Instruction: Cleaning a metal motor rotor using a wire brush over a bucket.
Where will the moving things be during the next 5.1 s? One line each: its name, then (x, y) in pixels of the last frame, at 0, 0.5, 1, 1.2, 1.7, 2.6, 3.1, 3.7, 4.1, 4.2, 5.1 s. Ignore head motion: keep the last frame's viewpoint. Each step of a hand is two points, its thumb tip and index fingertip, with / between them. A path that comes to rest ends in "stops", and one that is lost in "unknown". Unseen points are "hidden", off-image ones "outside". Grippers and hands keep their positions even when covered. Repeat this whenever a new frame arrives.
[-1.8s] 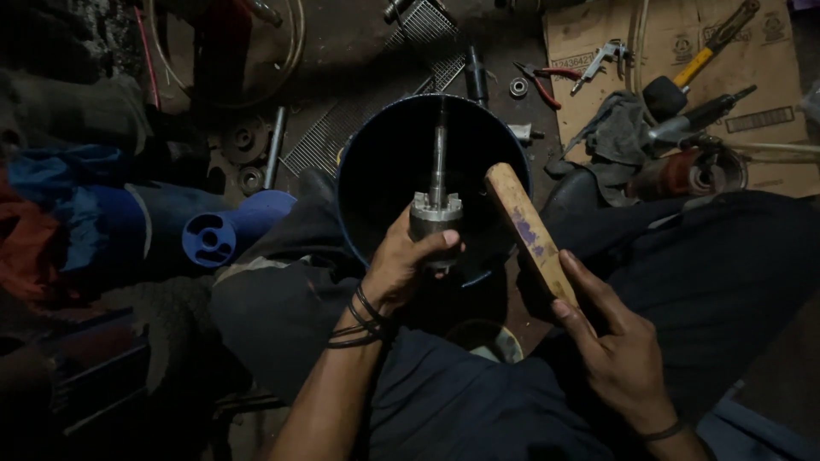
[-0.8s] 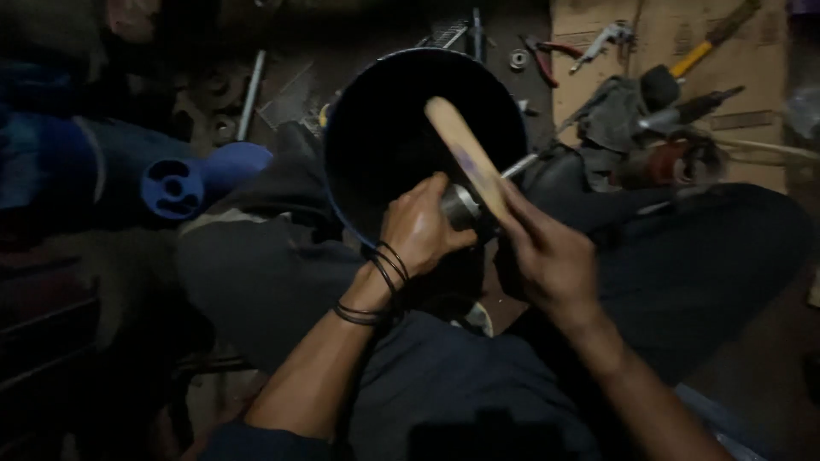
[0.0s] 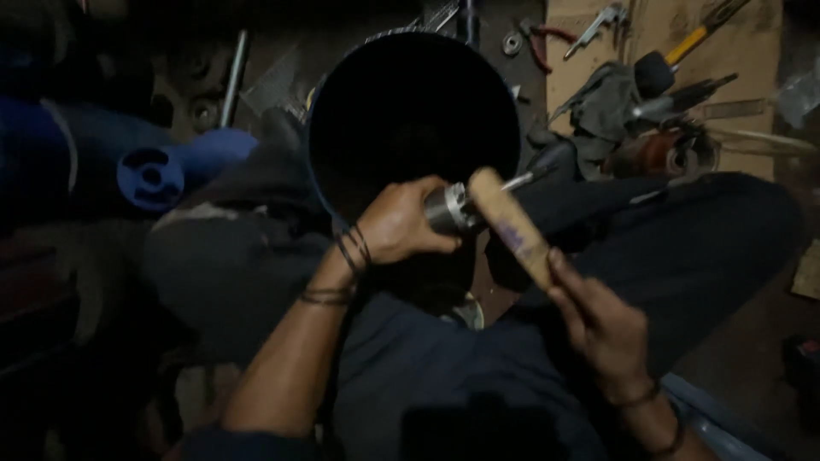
wooden-handled wire brush: (514, 233) (509, 227) (544, 183) (520, 212) (517, 201) (613, 125) (581, 81) (558, 220) (460, 154) (446, 142) (461, 150)
left hand: (460, 245)/(444, 193) (458, 243)/(441, 191) (443, 235)/(441, 171) (432, 227)/(442, 170) (441, 237)/(442, 185) (440, 238)/(448, 175) (455, 239)/(444, 161) (451, 242)/(440, 187) (458, 240)/(433, 199) (462, 241)/(434, 199) (460, 235)/(431, 178)
right hand: (552, 279)/(552, 249) (546, 273)/(540, 241) (560, 251)/(573, 211) (545, 282)/(553, 241) (534, 270)/(539, 232) (553, 179)/(545, 210) (543, 169)/(550, 149) (594, 301)/(598, 256) (503, 231)/(504, 192) (502, 223)/(502, 187) (502, 220)/(503, 188)

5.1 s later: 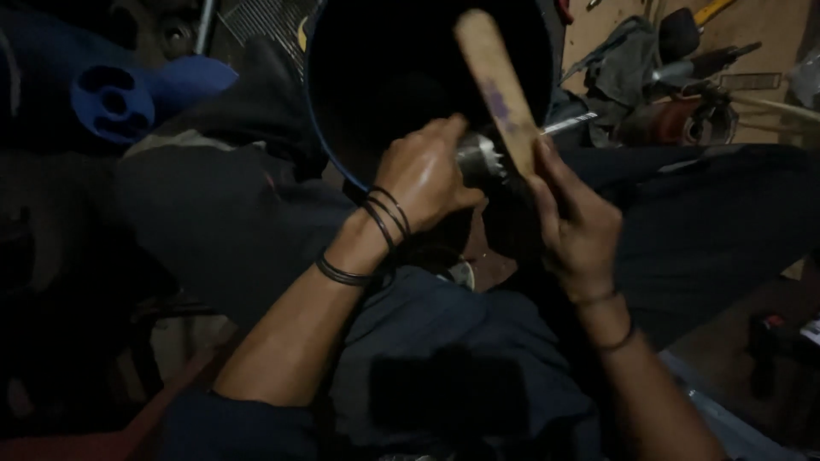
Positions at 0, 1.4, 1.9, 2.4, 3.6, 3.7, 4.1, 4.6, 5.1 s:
metal motor rotor with shaft: (478, 160) (466, 148) (464, 148) (468, 158) (481, 145) (489, 151) (491, 153) (473, 133) (462, 125)
wooden-handled wire brush: (500, 97) (659, 92) (558, 167) (487, 90) (540, 174) (522, 129) (528, 141) outside outside
left hand: (481, 197)/(457, 131) (480, 175)/(469, 130) (454, 181)/(462, 112) (475, 193)/(456, 136) (465, 138)/(474, 118) (473, 142)/(482, 116) (471, 138)/(480, 113) (451, 86)/(489, 108) (413, 85)/(492, 104)
right hand: (533, 181)/(542, 145) (632, 198)/(678, 149) (580, 249)/(611, 206) (524, 184)/(534, 139) (554, 251)/(573, 203) (536, 212)/(550, 166) (542, 215)/(556, 173) (711, 74)/(790, 27) (659, 54)/(700, 34)

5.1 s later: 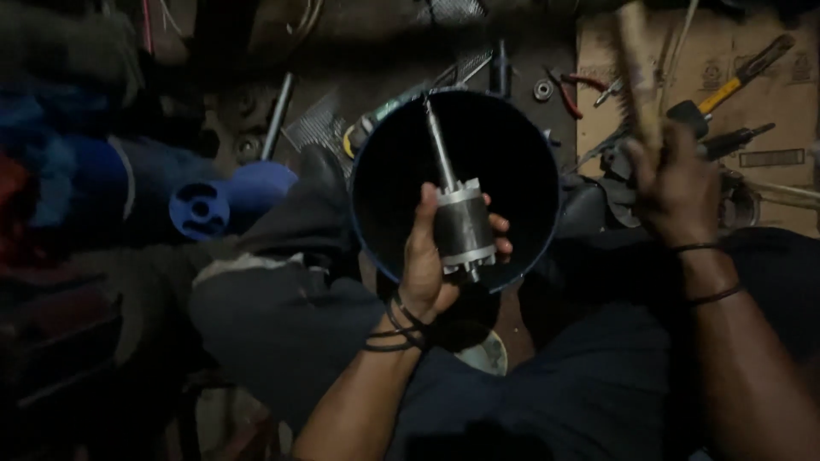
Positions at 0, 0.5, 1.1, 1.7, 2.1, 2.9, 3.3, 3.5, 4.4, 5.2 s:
metal motor rotor with shaft: (463, 220) (471, 235) (459, 235) (468, 213) (489, 209) (472, 213) (459, 204) (458, 205) (458, 202) (477, 213)
wooden-handled wire brush: (639, 79) (635, 76) (612, 95) (522, 155) (558, 150) (559, 204) (552, 235) (537, 240) (503, 230) (553, 225)
left hand: (420, 193)/(486, 202) (439, 211)/(481, 210) (424, 209)/(464, 212) (469, 190)/(457, 206) (465, 188)/(469, 196) (500, 239)/(464, 189) (489, 227)/(452, 188) (487, 229)/(455, 187) (481, 227)/(449, 183) (492, 250)/(464, 198)
right hand: (632, 147)/(666, 129) (629, 135)/(660, 126) (621, 154)/(654, 129) (498, 233)/(518, 227) (490, 234)/(528, 205) (565, 268)/(579, 227) (574, 313)/(582, 263) (562, 315)/(566, 266) (523, 293)/(522, 255) (570, 312)/(571, 272)

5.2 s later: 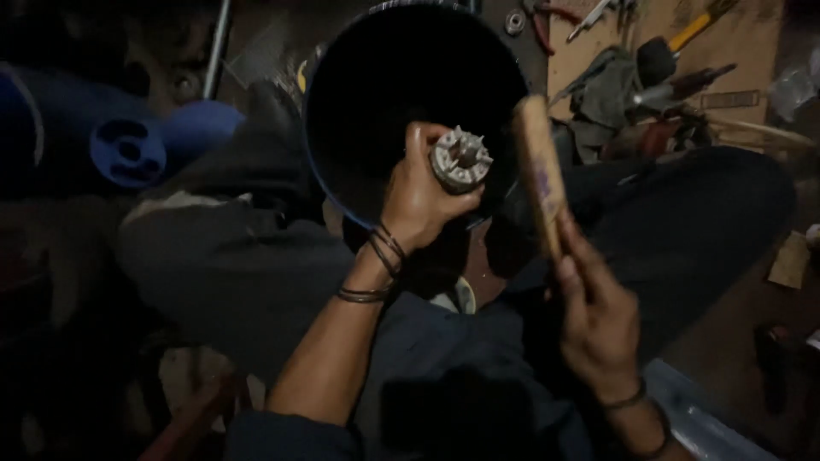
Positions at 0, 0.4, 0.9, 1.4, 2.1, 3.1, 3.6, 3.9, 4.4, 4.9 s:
metal motor rotor with shaft: (459, 163) (453, 152) (451, 167) (458, 172) (452, 151) (448, 155) (457, 159) (454, 174) (459, 187) (456, 161)
wooden-handled wire brush: (543, 174) (527, 173) (507, 195) (499, 146) (592, 126) (547, 220) (505, 214) (512, 196) (498, 181) (497, 122)
left hand: (476, 204)/(444, 146) (479, 187)/(434, 134) (482, 198)/(440, 140) (484, 203)/(446, 140) (487, 194)/(440, 135) (478, 181)/(444, 128) (479, 183)/(445, 136) (475, 193)/(445, 149) (474, 204)/(446, 157) (478, 195)/(442, 150)
right hand: (559, 268)/(560, 225) (537, 249)/(538, 209) (525, 258)/(526, 216) (514, 228)/(514, 188) (588, 225)/(604, 183) (566, 309)/(567, 261) (529, 289)/(533, 248) (523, 265)/(526, 226) (501, 252)/(506, 213) (512, 219)/(513, 180)

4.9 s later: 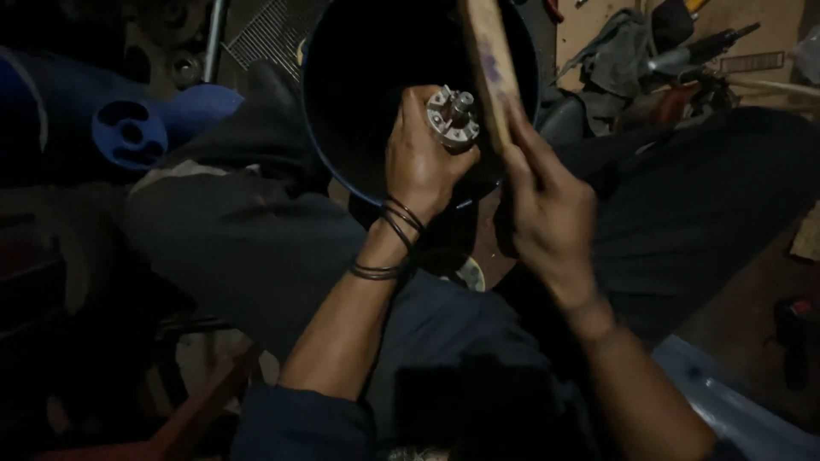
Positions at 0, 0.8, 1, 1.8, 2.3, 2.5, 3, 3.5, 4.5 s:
metal motor rotor with shaft: (452, 119) (470, 134) (451, 118) (428, 113) (431, 115) (432, 117) (452, 141) (461, 150) (445, 138)
wooden-handled wire brush: (492, 67) (495, 59) (543, 77) (551, 133) (519, 148) (506, 166) (534, 166) (499, 122) (516, 97)
left hand: (476, 155)/(438, 108) (490, 170)/(458, 113) (489, 151)/(433, 92) (469, 144)/(430, 84) (459, 139)/(409, 75) (448, 146)/(412, 89) (464, 161)/(429, 97) (482, 173)/(451, 109) (484, 164)/(457, 102)
right hand: (511, 170)/(511, 128) (514, 146)/(513, 106) (568, 174)/(568, 126) (566, 227)/(565, 173) (538, 242)/(546, 184) (520, 251)/(525, 201) (557, 232)/(558, 204) (518, 196)/(518, 166) (533, 182)/(533, 148)

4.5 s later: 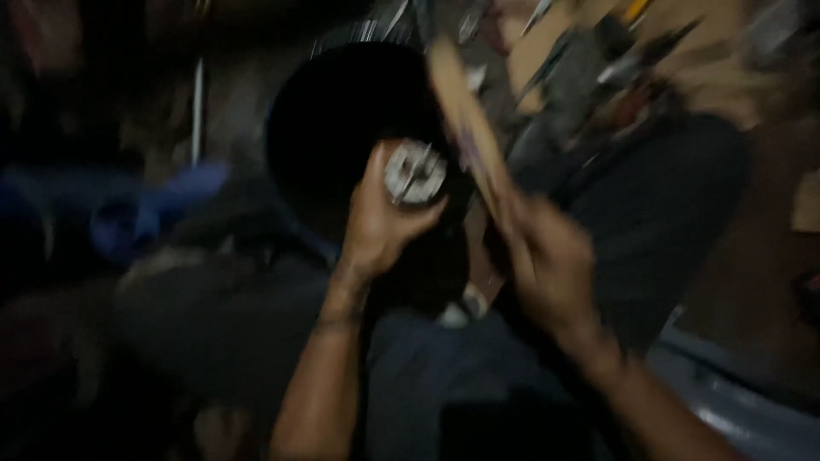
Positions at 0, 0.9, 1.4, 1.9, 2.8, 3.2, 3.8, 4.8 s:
metal motor rotor with shaft: (414, 174) (364, 144) (371, 154) (378, 163) (373, 115) (372, 124) (380, 138) (408, 142)
wooden-handled wire brush: (470, 131) outside (538, 5) outside (446, 104) (438, 156) (443, 127) (421, 78)
left hand: (455, 192)/(419, 139) (376, 168)/(346, 145) (379, 199)/(379, 182) (379, 179)/(363, 168) (413, 135)/(360, 99) (405, 141)/(358, 107) (409, 145)/(366, 117) (439, 178)/(406, 128)
right hand: (501, 206)/(495, 175) outside (557, 110)/(576, 49) outside (475, 184)/(474, 136) (472, 225)/(464, 186) (455, 190)/(450, 149) (448, 169)/(447, 138)

